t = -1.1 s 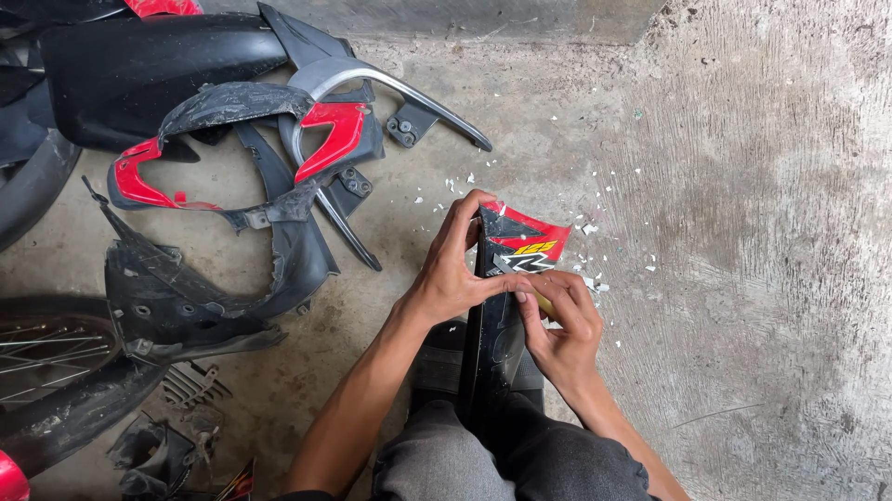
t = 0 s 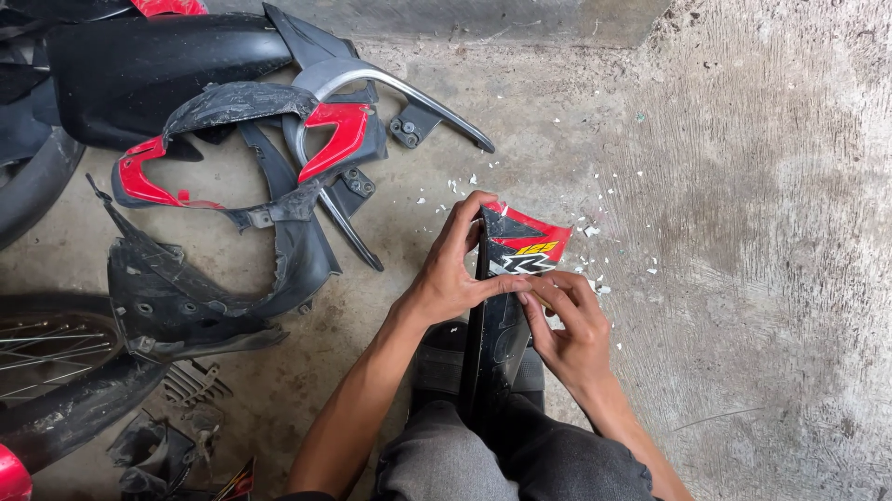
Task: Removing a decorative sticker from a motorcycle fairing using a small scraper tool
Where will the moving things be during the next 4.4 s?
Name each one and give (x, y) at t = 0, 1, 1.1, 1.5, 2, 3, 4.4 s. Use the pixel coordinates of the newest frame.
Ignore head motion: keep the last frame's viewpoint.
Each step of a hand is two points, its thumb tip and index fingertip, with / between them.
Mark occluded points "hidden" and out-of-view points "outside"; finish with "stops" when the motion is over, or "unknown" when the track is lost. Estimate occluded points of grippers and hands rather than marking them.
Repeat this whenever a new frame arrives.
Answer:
small scraper blade with yellow handle: (544, 296) (543, 297) (541, 293) (567, 286) (552, 290) (555, 285) (556, 284)
left hand: (528, 284)/(496, 195) (529, 292)/(495, 196) (530, 292)/(495, 196) (505, 246)/(493, 197) (522, 316)/(489, 192) (520, 310)/(487, 188) (513, 301)/(487, 189)
right hand: (528, 290)/(518, 280) (528, 294)/(519, 284) (533, 292)/(522, 279) (589, 279)/(572, 265) (534, 284)/(537, 273) (527, 280)/(523, 278) (528, 273)/(523, 271)

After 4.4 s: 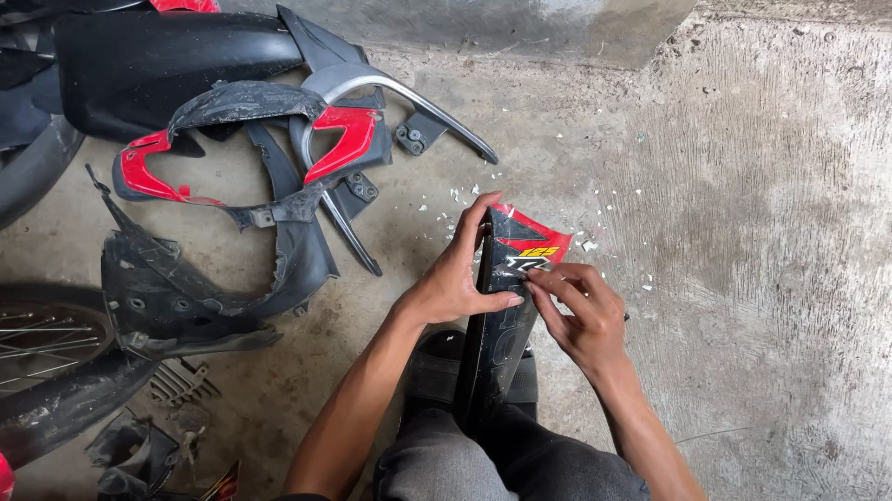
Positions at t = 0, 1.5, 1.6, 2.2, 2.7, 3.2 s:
small scraper blade with yellow handle: (562, 289) (587, 276) (582, 276) (535, 302) stops
left hand: (519, 305)/(498, 194) (518, 274)/(500, 198) (514, 267)/(498, 196) (520, 301)/(495, 196) (521, 291)/(498, 197) (514, 295)/(498, 199)
right hand: (534, 278)/(529, 275) (593, 275)/(590, 266) (589, 275)/(584, 268) (524, 302)/(524, 293) (526, 297)/(524, 288) (526, 304)/(528, 290)

